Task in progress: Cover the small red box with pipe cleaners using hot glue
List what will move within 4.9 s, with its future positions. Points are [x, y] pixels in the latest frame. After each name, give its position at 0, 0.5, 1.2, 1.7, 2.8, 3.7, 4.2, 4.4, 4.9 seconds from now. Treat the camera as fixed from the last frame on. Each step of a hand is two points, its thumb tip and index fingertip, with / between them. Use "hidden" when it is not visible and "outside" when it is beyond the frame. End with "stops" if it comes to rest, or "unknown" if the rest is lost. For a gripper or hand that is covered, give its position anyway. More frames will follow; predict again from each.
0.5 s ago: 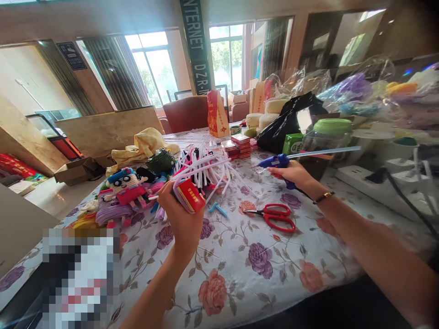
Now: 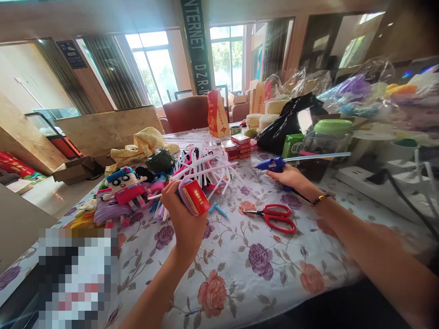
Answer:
small red box wrapped in pipe cleaners: [193, 197] [201, 200] [214, 209] [212, 212] [202, 200] [211, 197] [214, 195] stops
lilac pipe cleaner: [204, 169] [211, 175] [218, 186] [214, 192] [193, 191] [212, 194] [217, 190] [215, 188] [213, 189]
left hand: [203, 197]/[184, 183] [207, 199]/[193, 182] [216, 200]/[210, 186] [211, 200]/[203, 191] [207, 199]/[195, 184] [219, 204]/[197, 176] [222, 203]/[203, 180] [219, 195]/[205, 181] [214, 191]/[207, 184]

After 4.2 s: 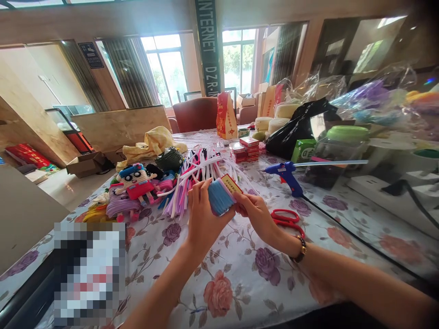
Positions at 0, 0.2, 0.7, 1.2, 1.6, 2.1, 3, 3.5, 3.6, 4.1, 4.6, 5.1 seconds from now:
small red box wrapped in pipe cleaners: [224, 195] [222, 192] [223, 193] [223, 190] [229, 190] [233, 195] [233, 193] [232, 195] [233, 196] [234, 199] [233, 193] [233, 193]
lilac pipe cleaner: [227, 190] [225, 188] [223, 189] [220, 187] [216, 186] hidden hidden hidden hidden hidden hidden hidden
left hand: [230, 204]/[214, 180] [229, 195]/[215, 180] [224, 191]/[216, 183] [224, 192]/[216, 179] [226, 198]/[214, 176] [224, 201]/[220, 186] [220, 197]/[220, 180] [219, 198]/[222, 183] [219, 198]/[223, 184] [219, 201]/[225, 187] [226, 201]/[223, 180] [226, 198]/[222, 179]
right hand: [234, 192]/[239, 209] [235, 192]/[235, 206] [228, 201]/[228, 203] [227, 201]/[229, 201] [234, 203]/[233, 192] [237, 201]/[233, 189] [234, 204]/[231, 190] [235, 206]/[231, 196] [235, 206]/[231, 196] [235, 209]/[232, 197] [235, 206]/[234, 199] [232, 205]/[236, 203]

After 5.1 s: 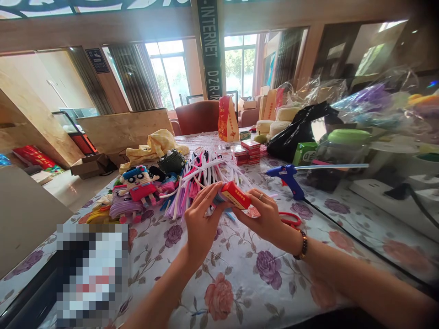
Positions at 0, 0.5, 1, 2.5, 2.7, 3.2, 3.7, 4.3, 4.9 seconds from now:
small red box wrapped in pipe cleaners: [234, 196] [233, 198] [234, 204] [224, 196] [223, 196] [223, 198] [221, 199] [223, 200] [223, 202]
lilac pipe cleaner: hidden [220, 192] [220, 200] [248, 197] [249, 196] [247, 194] [243, 192] [243, 187] [243, 191]
left hand: [227, 201]/[224, 182] [228, 202]/[222, 181] [225, 201]/[224, 191] [231, 199]/[221, 191] [230, 198]/[222, 191] [228, 196]/[223, 192] [223, 193]/[222, 190] [226, 195]/[222, 192] [230, 197]/[222, 199]
right hand: [234, 207]/[237, 205] [234, 208]/[235, 201] [236, 212]/[235, 197] [233, 198]/[232, 192] [234, 198]/[230, 188] [235, 197]/[229, 186] [234, 198]/[230, 184] [241, 195]/[236, 197] [241, 196]/[235, 200]

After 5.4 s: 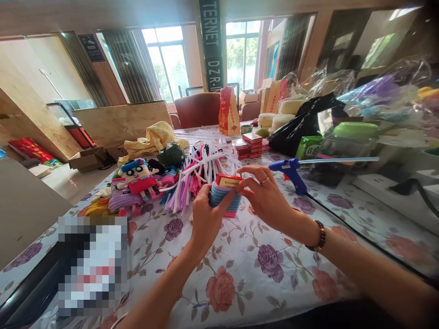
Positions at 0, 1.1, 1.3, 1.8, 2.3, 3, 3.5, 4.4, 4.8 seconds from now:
small red box wrapped in pipe cleaners: [226, 195] [222, 193] [221, 192] [220, 184] [228, 190] [238, 197] [239, 201] [231, 205] [228, 207]
lilac pipe cleaner: [241, 178] [239, 173] [239, 172] [238, 173] [230, 168] [226, 191] [230, 196] [226, 199] [225, 200]
left hand: [233, 190]/[223, 192] [228, 186]/[221, 187] [227, 185]/[220, 187] [227, 189]/[216, 182] [227, 194]/[222, 181] [228, 199]/[233, 187] [232, 203]/[234, 193] [239, 204]/[221, 175] [234, 203]/[220, 177]
right hand: [241, 187]/[239, 192] [252, 179]/[247, 186] [251, 180]/[248, 189] [240, 183]/[250, 186] [252, 173]/[242, 161] [248, 211]/[233, 182] [252, 210]/[236, 183] [247, 202]/[232, 187] [242, 211]/[226, 192]

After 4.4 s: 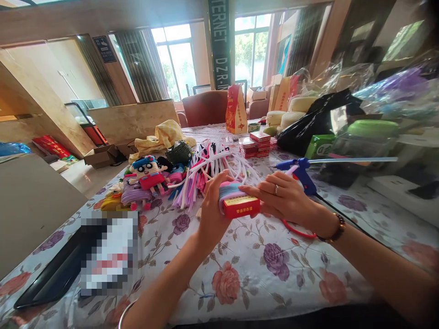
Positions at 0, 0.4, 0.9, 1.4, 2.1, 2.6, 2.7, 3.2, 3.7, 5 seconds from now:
small red box wrapped in pipe cleaners: [238, 201] [235, 203] [234, 202] [228, 201] [227, 204] [227, 202] [227, 204] [223, 204] [225, 203] [216, 187]
lilac pipe cleaner: [233, 196] [232, 196] [230, 195] [226, 195] [224, 198] [225, 196] [226, 198] [227, 199] [231, 198] [237, 209]
left hand: [245, 201]/[229, 172] [240, 200]/[228, 174] [240, 200]/[225, 174] [244, 204]/[218, 176] [237, 205]/[217, 181] [227, 200]/[217, 180] [224, 201]/[218, 183] [225, 200]/[223, 196] [231, 200]/[231, 199] [229, 188]/[203, 175]
right hand: [254, 200]/[239, 184] [249, 208]/[233, 188] [246, 209]/[229, 189] [243, 209]/[228, 187] [239, 214]/[229, 185] [230, 216]/[229, 178] [226, 221]/[229, 180] [229, 232]/[227, 191] [226, 236]/[221, 195] [244, 190]/[238, 172]

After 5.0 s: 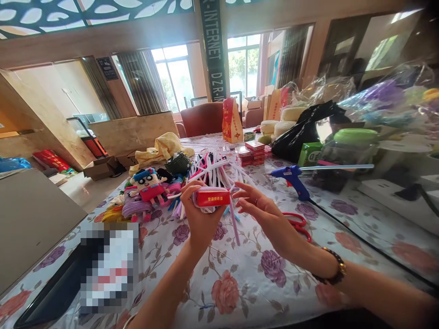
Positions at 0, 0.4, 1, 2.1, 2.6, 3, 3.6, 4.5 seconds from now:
small red box wrapped in pipe cleaners: [213, 197] [219, 192] [232, 194] [229, 194] [230, 195] [233, 197] [227, 197] [232, 198]
lilac pipe cleaner: [233, 218] [238, 215] [246, 175] [250, 194] [243, 200] [241, 207] [232, 203] [235, 196]
left hand: [226, 198]/[201, 188] [232, 201]/[209, 175] [229, 194]/[231, 188] [232, 202]/[231, 191] [231, 204]/[230, 193] [234, 206]/[233, 188] [232, 203]/[230, 191] [237, 207]/[234, 184]
right hand: [238, 200]/[233, 183] [233, 203]/[230, 191] [245, 186]/[235, 189] [241, 199]/[230, 181] [239, 208]/[234, 182] [235, 217]/[234, 182] [232, 206]/[225, 187] [241, 198]/[233, 189]

